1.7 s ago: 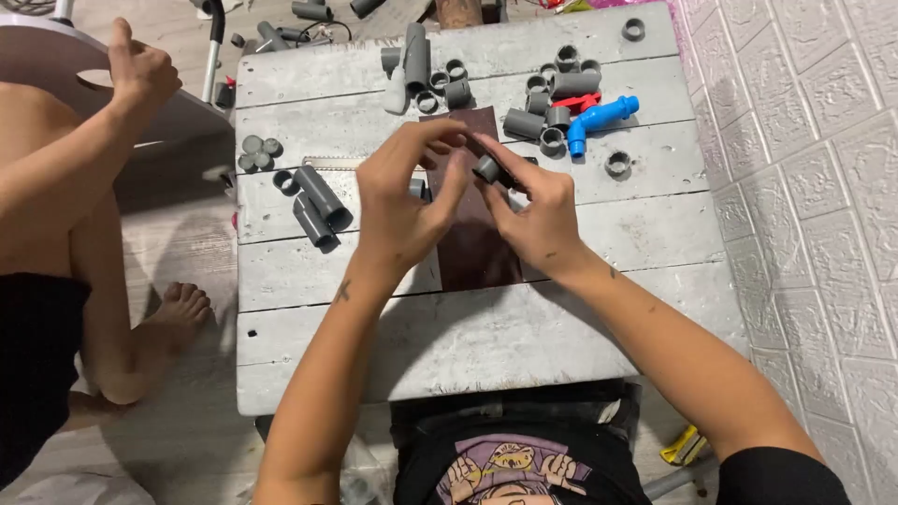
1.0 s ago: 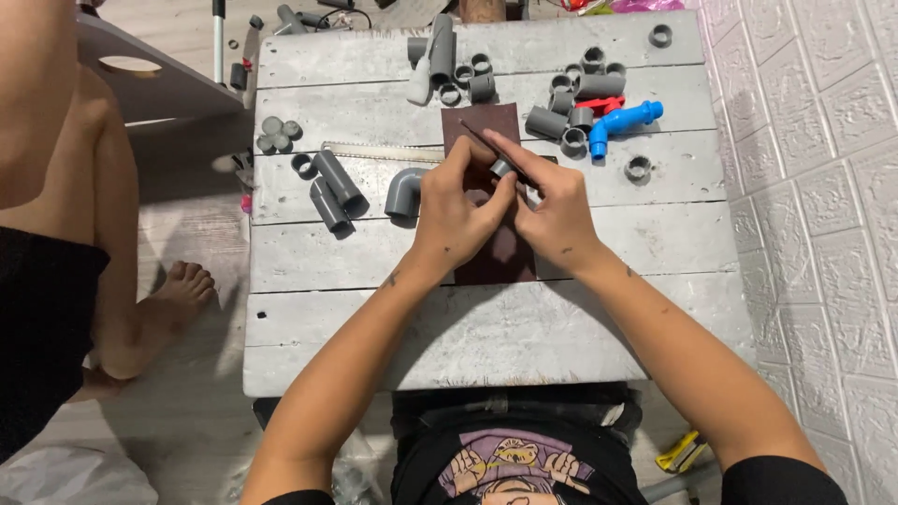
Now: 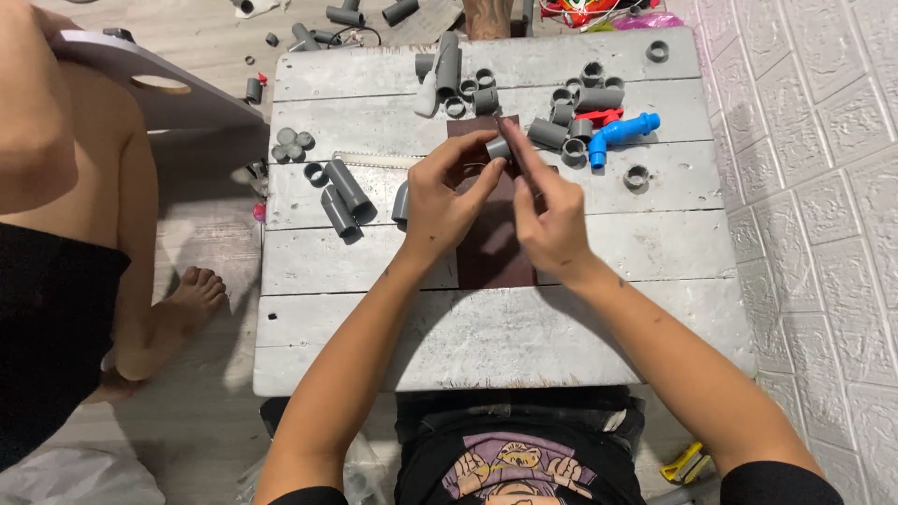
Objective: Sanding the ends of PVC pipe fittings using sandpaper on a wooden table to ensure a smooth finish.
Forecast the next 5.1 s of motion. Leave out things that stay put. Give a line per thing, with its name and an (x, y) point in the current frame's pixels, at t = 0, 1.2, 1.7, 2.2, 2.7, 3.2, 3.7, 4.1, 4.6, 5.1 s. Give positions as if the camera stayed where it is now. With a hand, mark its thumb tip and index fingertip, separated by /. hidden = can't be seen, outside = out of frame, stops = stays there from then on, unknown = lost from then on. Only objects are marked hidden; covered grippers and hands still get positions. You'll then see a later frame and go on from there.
short gray PVC pipe piece: (498, 149) (486, 148) (487, 150) (484, 148) (486, 150) (494, 161) (499, 170) (496, 164) (500, 165) (433, 144)
folded brown sandpaper strip: (514, 151) (501, 157) (504, 163) (529, 135) (507, 147) (502, 152) (501, 151) (497, 146) (509, 150) (500, 160)
left hand: (501, 162)/(494, 131) (494, 154)/(490, 123) (495, 162)/(486, 132) (496, 161)/(486, 129) (497, 164)/(484, 133) (506, 175)/(493, 147) (511, 183)/(500, 155) (506, 179)/(495, 151) (512, 179)/(503, 148) (457, 139)/(457, 138)
right hand: (519, 176)/(510, 121) (515, 194)/(499, 132) (513, 212)/(500, 137) (555, 164)/(540, 101) (536, 179)/(506, 131) (517, 188)/(499, 138) (520, 194)/(502, 138) (520, 188)/(493, 133) (536, 163)/(522, 135) (506, 183)/(505, 149)

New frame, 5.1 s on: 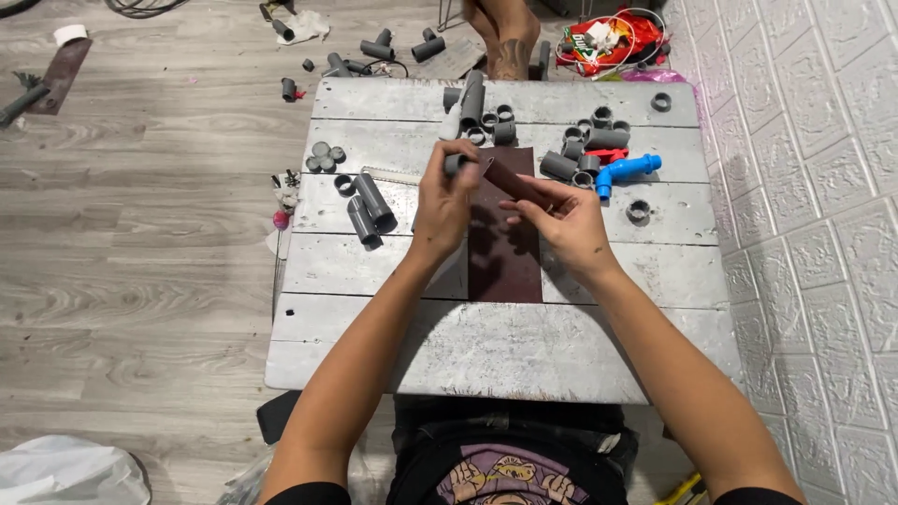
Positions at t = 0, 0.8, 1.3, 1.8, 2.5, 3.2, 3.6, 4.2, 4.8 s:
short gray PVC pipe piece: (455, 164) (461, 170) (453, 169) (456, 173) (474, 176) (474, 182) (452, 168) (473, 165) (500, 169)
folded brown sandpaper strip: (514, 184) (509, 194) (501, 196) (502, 198) (512, 200) (507, 209) (496, 200) (520, 179) (517, 190)
left hand: (477, 161)/(477, 161) (505, 178)/(480, 168) (497, 173)/(474, 166) (498, 175)/(476, 173) (517, 187)/(494, 182) (518, 191)/(496, 187) (497, 171)/(472, 173) (473, 162)/(492, 161) (501, 176)/(504, 165)
right hand: (519, 205)/(519, 175) (517, 218)/(510, 199) (509, 222)/(497, 206) (513, 212)/(496, 222) (515, 201)/(517, 247) (510, 210)/(534, 255) (505, 208)/(519, 256) (526, 195)/(520, 166) (517, 212)/(512, 168)

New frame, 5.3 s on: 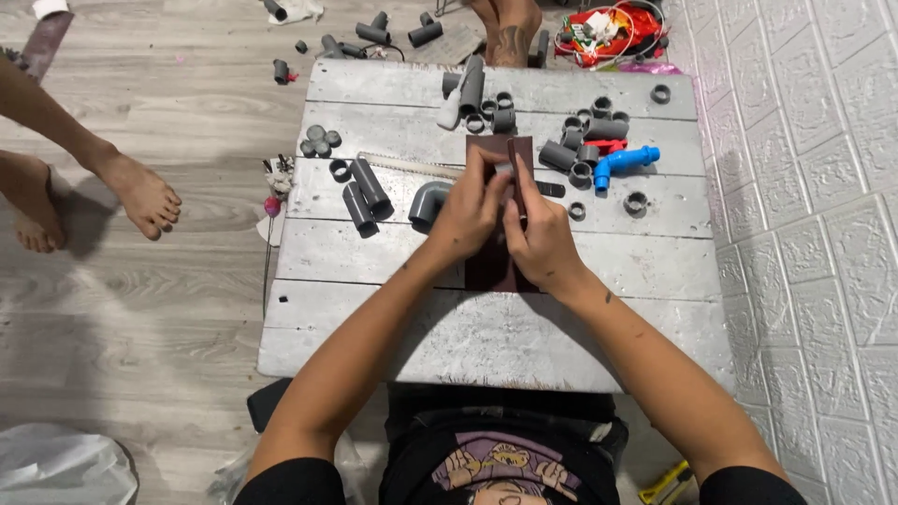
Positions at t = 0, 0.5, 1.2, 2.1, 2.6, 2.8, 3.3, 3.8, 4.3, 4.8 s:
folded brown sandpaper strip: (515, 171) (518, 163) (527, 155) (521, 173) (520, 168) (518, 164) (533, 159) (527, 168) (517, 175) (520, 181)
left hand: (503, 175)/(504, 163) (494, 163)/(498, 153) (506, 171)/(506, 164) (517, 179)/(504, 162) (511, 187)/(505, 169) (518, 192)/(513, 174) (506, 177)/(499, 159) (520, 189)/(509, 162) (502, 196)/(503, 181) (498, 197)/(507, 177)
right hand: (514, 206)/(513, 156) (530, 199)/(523, 149) (542, 186)/(530, 140) (526, 198)/(517, 154) (531, 202)/(522, 156) (530, 195)/(518, 148) (553, 180)/(541, 141) (530, 197)/(526, 152) (529, 199)/(515, 162) (530, 196)/(514, 169)

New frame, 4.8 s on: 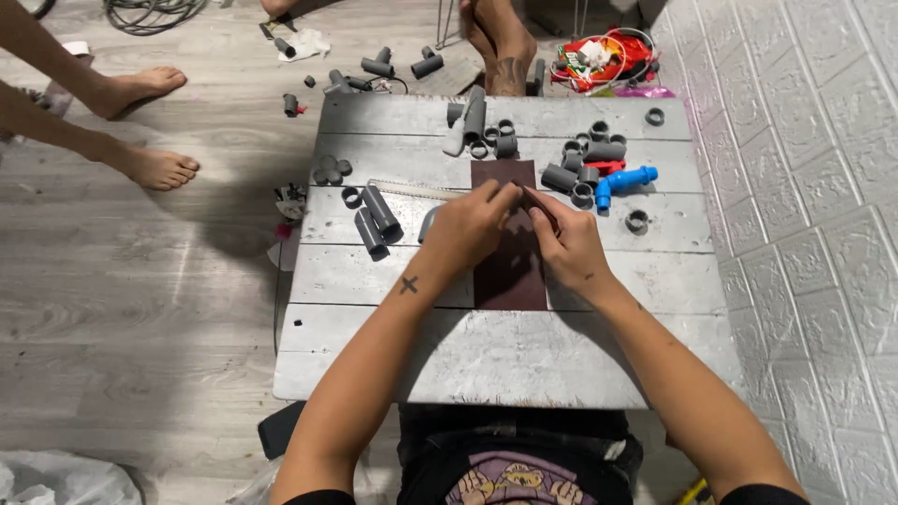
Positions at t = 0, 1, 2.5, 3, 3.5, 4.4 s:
short gray PVC pipe piece: (514, 199) hidden (533, 215) (517, 208) (519, 212) (516, 196)
folded brown sandpaper strip: (525, 198) (531, 214) (544, 211) (535, 212) (540, 213) (537, 191)
left hand: (504, 213)/(512, 195) (515, 223)/(526, 206) (517, 225)/(524, 212) (511, 215)/(508, 206) (517, 224)/(515, 210) (521, 204)/(515, 188)
right hand: (535, 213)/(519, 187) (538, 208)/(515, 204) (551, 191)/(556, 248) (547, 197)/(549, 251) (550, 191)/(553, 251) (544, 213)/(533, 168)

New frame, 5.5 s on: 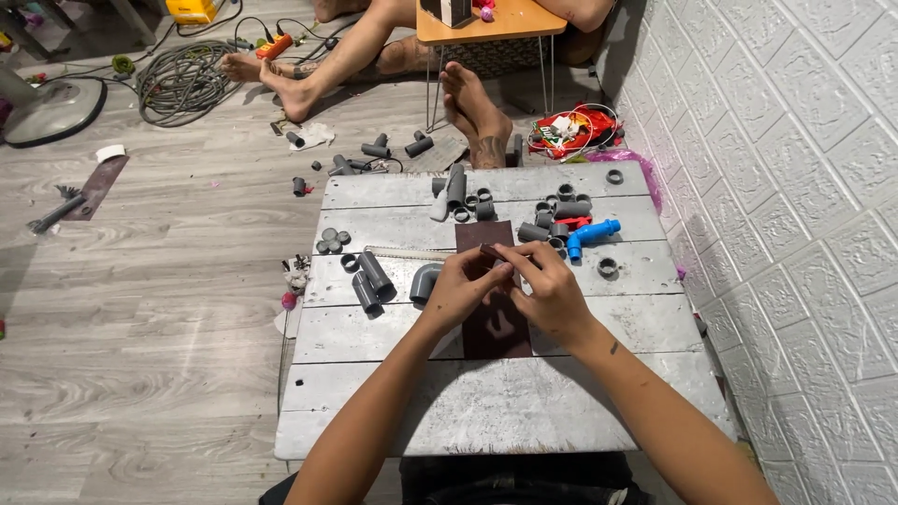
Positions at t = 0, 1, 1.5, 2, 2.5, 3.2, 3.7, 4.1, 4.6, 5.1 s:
short gray PVC pipe piece: (498, 262) (497, 254) (510, 251) (512, 249) (532, 230) (531, 256) (524, 266) (521, 264) (504, 275) (507, 411)
folded brown sandpaper strip: (494, 254) (483, 256) (495, 252) (506, 239) (513, 248) (516, 266) (511, 268) (504, 263) (516, 270) (528, 276)
left hand: (511, 268)/(510, 263) (504, 260)/(502, 246) (494, 258)/(507, 233) (502, 261)/(507, 223) (507, 272)/(514, 231) (515, 282)/(521, 246) (517, 276)/(519, 243) (510, 269)/(514, 245) (481, 256)/(502, 229) (450, 257)/(492, 226)
right hand: (502, 272)/(494, 247) (504, 267)/(504, 247) (510, 260)/(516, 241) (509, 259)/(516, 239) (527, 240)/(536, 225) (535, 260)/(536, 244) (529, 265)/(524, 253) (519, 269)/(531, 257) (487, 291)/(507, 261) (497, 423)/(513, 398)

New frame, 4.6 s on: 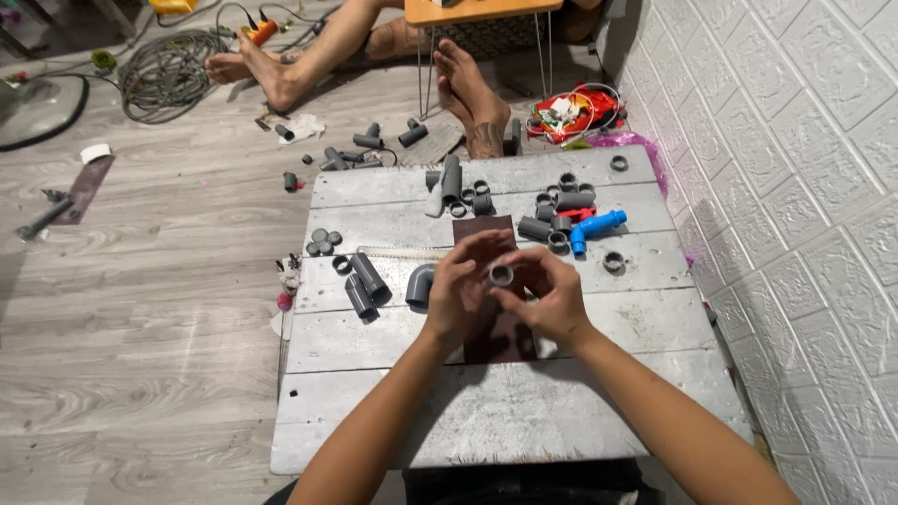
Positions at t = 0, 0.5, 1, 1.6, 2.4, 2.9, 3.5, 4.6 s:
short gray PVC pipe piece: (501, 275) (504, 428) (496, 285) (487, 260) (494, 254) (500, 256) (494, 252) (506, 266)
folded brown sandpaper strip: (514, 269) (526, 275) (526, 275) (526, 275) (517, 250) (514, 248) (511, 249) (514, 256)
left hand: (475, 256)/(498, 226) (444, 258)/(488, 223) (468, 265)/(496, 241) (489, 256)/(484, 248) (493, 256)/(487, 258) (509, 269)/(496, 247) (501, 266)/(491, 243) (513, 274)/(502, 255)
right hand: (484, 292)/(504, 260) (495, 439)/(510, 415) (495, 296)/(490, 265) (538, 244)/(537, 262) (526, 254)/(527, 258) (519, 258)/(513, 256) (515, 264)/(517, 240) (519, 282)/(509, 237)

